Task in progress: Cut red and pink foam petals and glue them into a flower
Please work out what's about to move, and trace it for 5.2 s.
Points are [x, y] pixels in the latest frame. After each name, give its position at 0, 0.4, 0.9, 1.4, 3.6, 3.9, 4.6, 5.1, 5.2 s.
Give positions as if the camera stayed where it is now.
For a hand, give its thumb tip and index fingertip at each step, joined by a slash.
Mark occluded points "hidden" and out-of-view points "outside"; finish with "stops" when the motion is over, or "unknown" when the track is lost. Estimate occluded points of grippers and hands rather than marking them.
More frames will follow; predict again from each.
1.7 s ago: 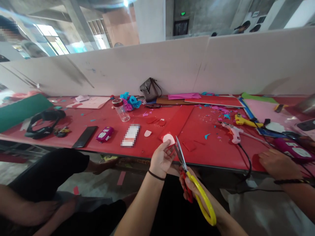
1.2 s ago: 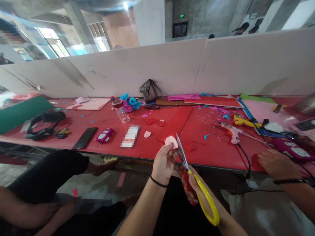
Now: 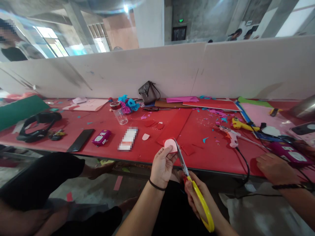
scissors with yellow and red handles: [189, 178] [190, 178] [190, 175] [191, 174] [191, 146] [186, 172] [183, 176] stops
larger pink petal template: [170, 146] [170, 146] [170, 149] [170, 152] [169, 147] [159, 142] [164, 150] stops
folded red paper petals: [166, 140] [166, 141] [165, 143] [167, 145] [175, 153] hidden hidden hidden hidden
left hand: [172, 146]/[170, 147] [172, 147]/[168, 148] [172, 149]/[168, 150] [173, 152]/[169, 152] [172, 149]/[171, 150] [161, 142]/[157, 144] [168, 149]/[164, 151] stops
right hand: [184, 179]/[179, 174] [188, 179]/[179, 180] [193, 177]/[182, 182] [192, 175]/[184, 180] [173, 147]/[182, 142] [182, 175]/[179, 166] [183, 177]/[177, 183] [182, 180]/[176, 179] [181, 179]/[175, 178]

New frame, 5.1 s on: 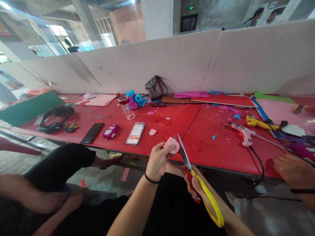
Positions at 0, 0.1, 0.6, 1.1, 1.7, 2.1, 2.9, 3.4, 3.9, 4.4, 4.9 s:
scissors with yellow and red handles: [192, 172] [191, 172] [191, 172] [188, 169] [211, 137] stops
larger pink petal template: [172, 146] [172, 146] [170, 145] [167, 143] [164, 134] [173, 139] [173, 143] [176, 142] hidden hidden hidden
folded red paper petals: hidden hidden hidden hidden hidden [179, 139] [182, 140] [184, 133] [180, 136] [181, 140] [178, 138]
left hand: [176, 146]/[172, 147] [176, 146]/[173, 147] [175, 145]/[171, 144] [171, 144]/[167, 144] [168, 135]/[165, 133] [175, 142]/[177, 136] [178, 135]/[177, 138] [180, 135]/[179, 137] [179, 138]/[179, 141] [181, 140]/[178, 143] [178, 141]/[178, 143]
right hand: [190, 176]/[183, 174] [189, 175]/[182, 173] [190, 174]/[182, 171] [186, 171]/[180, 172] [212, 140]/[215, 138] [179, 137]/[179, 139] [182, 134]/[184, 136] [183, 139]/[186, 135] [183, 138]/[182, 137] [184, 139]/[183, 140] [179, 144]/[176, 140]

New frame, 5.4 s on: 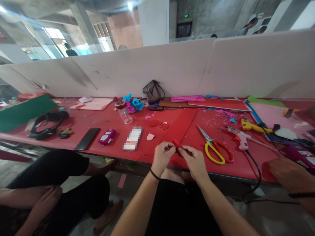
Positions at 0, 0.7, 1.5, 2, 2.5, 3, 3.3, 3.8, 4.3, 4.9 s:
scissors with yellow and red handles: [212, 143] [212, 143] [212, 143] [212, 143] [212, 143] [212, 143] [212, 144] [209, 163] [191, 179] [189, 170]
larger pink petal template: hidden [171, 152] hidden hidden hidden [171, 157] [170, 152] [164, 150] [164, 152] hidden
folded red paper petals: [177, 145] [179, 146] [179, 145] [176, 143] [178, 145] [173, 146] [167, 143] [164, 140] [165, 142] [168, 144]
left hand: [174, 148]/[176, 150] [172, 147]/[172, 148] [174, 148]/[175, 149] [167, 143]/[168, 143] [174, 145]/[173, 146] [173, 147]/[171, 151] [166, 147]/[165, 151] [162, 143]/[160, 149] [163, 145]/[161, 148] [169, 147]/[166, 149]
right hand: [178, 149]/[175, 148] [182, 147]/[183, 148] [179, 147]/[178, 148] [182, 143]/[183, 146] [178, 146]/[180, 149] [182, 147]/[181, 148] [220, 155]/[218, 148] [213, 177]/[197, 164] [205, 190]/[186, 186] [207, 174]/[183, 177]

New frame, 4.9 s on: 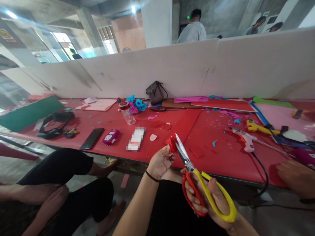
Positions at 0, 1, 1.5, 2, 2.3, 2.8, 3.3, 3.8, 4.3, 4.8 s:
scissors with yellow and red handles: [192, 170] [215, 145] stops
larger pink petal template: hidden hidden hidden hidden hidden [174, 148] hidden hidden hidden [159, 130]
folded red paper petals: [171, 145] [173, 146] [181, 144] [183, 144] [184, 143] [183, 142] [183, 142] [178, 143] [158, 123] [157, 124]
left hand: [172, 147]/[169, 149] [173, 146]/[171, 150] [177, 147]/[177, 145] [182, 149]/[182, 149] [185, 148]/[183, 149] [185, 146]/[181, 145] [180, 146]/[180, 144] [175, 143]/[174, 141] [157, 126]/[159, 127] [159, 130]/[159, 127]
right hand: [211, 175]/[187, 178] [208, 147]/[208, 143] [183, 144]/[185, 146] [185, 145]/[184, 147] [186, 145]/[185, 147] [186, 145]/[184, 145] [186, 144]/[183, 143] [183, 148]/[179, 143] [193, 154]/[188, 150] [200, 153]/[196, 145]

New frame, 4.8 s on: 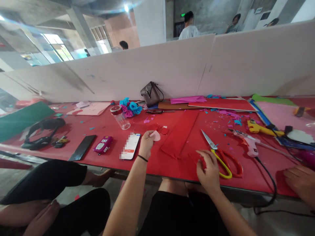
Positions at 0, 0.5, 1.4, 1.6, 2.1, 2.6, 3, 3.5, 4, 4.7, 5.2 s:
larger pink petal template: [156, 136] [170, 165] [161, 158] [161, 158] [161, 157] [159, 152] stops
smaller pink petal template: [149, 145] [149, 145] [149, 145] [149, 145] [149, 145] [150, 144] [146, 141] [194, 187] [194, 182] [191, 181] [191, 183]
folded red paper square: [196, 158] [197, 161] [188, 161] [185, 164] [193, 158] [195, 160] [199, 161] [191, 168] [192, 167] [189, 169] [191, 181]
left hand: [155, 135]/[155, 132] [168, 160]/[170, 157] [184, 160]/[183, 153] [184, 161]/[183, 161] [160, 160]/[160, 156] [148, 144]/[149, 141] [145, 141]/[147, 143] [196, 178]/[194, 178] [192, 174]/[185, 163] [192, 176]/[185, 167] [195, 179]/[192, 174]
right hand: [201, 161]/[196, 152] [199, 164]/[196, 156] [193, 161]/[192, 165] [191, 162]/[186, 161] [195, 160]/[195, 159] [190, 161]/[192, 160] [193, 159]/[195, 157] [192, 175]/[187, 162] [197, 176]/[190, 160] [193, 175]/[191, 167] [192, 175]/[193, 174]

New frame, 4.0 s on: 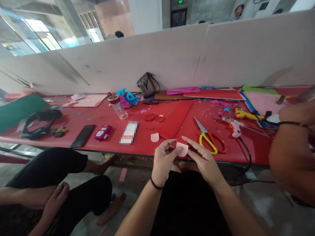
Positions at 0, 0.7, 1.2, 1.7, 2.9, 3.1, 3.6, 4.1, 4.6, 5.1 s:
scissors with yellow and red handles: [206, 134] [206, 134] [206, 134] [206, 134] [197, 148] [173, 167] [170, 169] [172, 167] stops
smaller pink petal template: [182, 149] [179, 149] [180, 150] [174, 146] [151, 139] [150, 141] [150, 143] [154, 142] stops
folded red paper square: [183, 144] [180, 146] [181, 155] [173, 143] [153, 135] [153, 136] [155, 138] [159, 138] stops
left hand: [182, 148]/[177, 141] [182, 149]/[177, 144] [184, 151]/[182, 149] [176, 148]/[176, 148] [153, 140]/[152, 141] [153, 143]/[153, 144] [154, 143]/[152, 145] [157, 143]/[155, 144] stops
right hand: [186, 148]/[181, 138] [183, 148]/[182, 144] [182, 149]/[183, 150] [178, 151]/[178, 153] [191, 158]/[193, 145] [173, 180]/[169, 170] [172, 176]/[165, 170] [172, 177]/[168, 169] [169, 177]/[171, 164] [169, 174]/[170, 164]

